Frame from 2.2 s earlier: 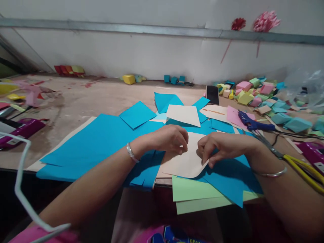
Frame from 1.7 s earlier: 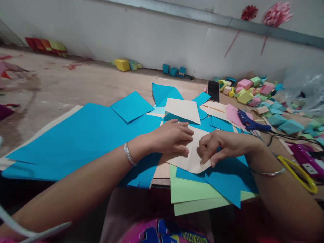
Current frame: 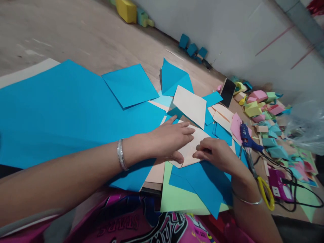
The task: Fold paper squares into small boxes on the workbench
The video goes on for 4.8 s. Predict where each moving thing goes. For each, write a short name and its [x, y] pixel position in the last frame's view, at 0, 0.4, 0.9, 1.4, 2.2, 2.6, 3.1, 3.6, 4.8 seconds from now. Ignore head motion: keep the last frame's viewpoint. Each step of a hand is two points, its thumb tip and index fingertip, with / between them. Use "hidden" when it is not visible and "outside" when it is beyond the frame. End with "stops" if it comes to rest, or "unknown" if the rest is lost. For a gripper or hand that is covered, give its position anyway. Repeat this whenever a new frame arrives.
left hand: [180, 163]/[191, 146] [183, 153]/[186, 153] unknown
right hand: [193, 154]/[199, 155] [194, 155]/[200, 156] [194, 154]/[199, 155] [195, 154]/[200, 155] [195, 154]/[204, 157] [195, 154]/[202, 155] [194, 154]/[200, 155] [195, 153]/[200, 155] [194, 170]/[190, 169]

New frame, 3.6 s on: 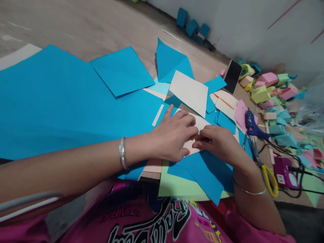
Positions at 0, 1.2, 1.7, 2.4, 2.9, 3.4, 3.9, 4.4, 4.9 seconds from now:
left hand: [188, 152]/[192, 140] [181, 148]/[190, 141] [187, 147]/[191, 140] [186, 144]/[192, 139] [187, 146]/[192, 138] [187, 145]/[192, 139] [186, 146]/[192, 139] [187, 152]/[192, 139] [186, 153]/[192, 138]
right hand: [194, 143]/[200, 145] [193, 159]/[189, 159] [195, 159]/[185, 159] [194, 160]/[185, 161] [194, 160]/[182, 160] [192, 160]/[187, 164] [192, 159]/[180, 161] [199, 168]/[182, 160] [201, 162]/[187, 153]

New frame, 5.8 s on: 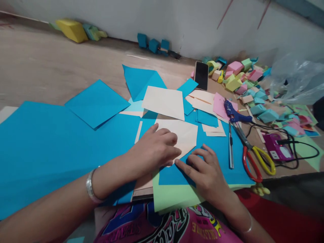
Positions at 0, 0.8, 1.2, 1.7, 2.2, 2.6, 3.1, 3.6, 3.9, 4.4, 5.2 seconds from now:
pale peach paper square: [172, 141] [174, 142] [183, 145] [185, 150] [187, 153] [189, 153] [188, 154] [186, 150] [183, 148] stops
left hand: [172, 160]/[176, 157] [173, 159]/[176, 160] [176, 158]/[175, 161] [176, 169]/[171, 156] [179, 176]/[174, 156] [177, 175]/[174, 157] [178, 171]/[173, 158] [175, 165]/[173, 159] [173, 165]/[173, 160] [178, 160]/[175, 159] [176, 161]/[179, 159]
right hand: [186, 169]/[177, 161] [213, 151]/[201, 141] [213, 166]/[201, 158] [197, 192]/[193, 176] [197, 191]/[185, 184] [190, 195]/[181, 185] [195, 191]/[187, 185] [193, 162]/[194, 166] [188, 157]/[191, 161] stops

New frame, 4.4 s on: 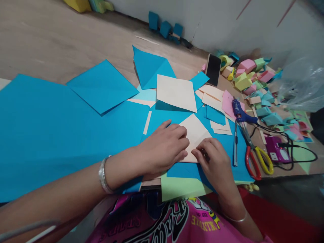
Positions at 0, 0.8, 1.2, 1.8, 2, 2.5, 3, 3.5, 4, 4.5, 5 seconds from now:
pale peach paper square: [191, 141] [192, 141] [191, 140] [194, 141] [194, 141] [194, 141] [194, 142] [194, 141] [198, 144] [197, 147] [198, 149]
left hand: [186, 153]/[183, 152] [184, 154]/[186, 153] [185, 156]/[186, 153] [185, 156]/[187, 153] [185, 156]/[187, 152] [187, 155]/[187, 153] [187, 154]/[187, 153] [185, 155]/[189, 152] [189, 161]/[189, 154] [190, 164]/[192, 159] [199, 179]/[194, 162]
right hand: [196, 150]/[199, 154] [196, 152]/[197, 153] [197, 154]/[197, 151] [208, 171]/[203, 163] [211, 173]/[206, 165] [193, 173]/[186, 164] [184, 172]/[179, 162] [203, 174]/[196, 162] [228, 168]/[224, 154] [220, 173]/[211, 163] [217, 177]/[211, 168]

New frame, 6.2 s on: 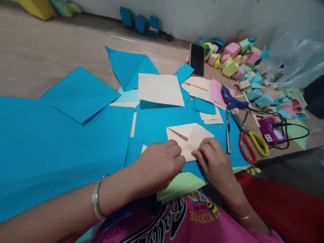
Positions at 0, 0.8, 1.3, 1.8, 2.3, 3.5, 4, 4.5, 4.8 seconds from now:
left hand: [182, 165]/[176, 167] [181, 165]/[180, 165] [183, 165]/[184, 165] [182, 167]/[183, 169] [182, 166]/[184, 168] [181, 168]/[185, 166] unknown
right hand: [196, 151]/[199, 155] [194, 150]/[200, 156] [194, 150]/[200, 156] [193, 150]/[200, 156] [193, 149]/[199, 155] [199, 150]/[198, 151] [211, 159]/[197, 155] [215, 171]/[201, 162] [197, 172]/[188, 163]

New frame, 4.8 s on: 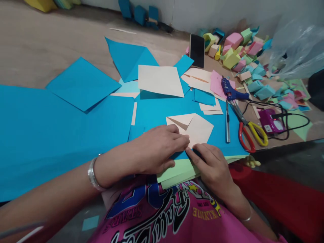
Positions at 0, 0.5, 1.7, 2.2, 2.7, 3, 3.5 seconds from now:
left hand: [178, 163]/[185, 152] [178, 166]/[187, 148] [177, 148]/[183, 148] [186, 155]/[199, 145] [185, 148]/[183, 144] [185, 147]/[187, 145] [184, 150]/[176, 147]
right hand: [195, 159]/[187, 150] [188, 160]/[179, 149] [202, 155]/[192, 149] [226, 145]/[219, 129] [209, 147]/[199, 138] [206, 155]/[199, 140] [204, 161]/[200, 158]

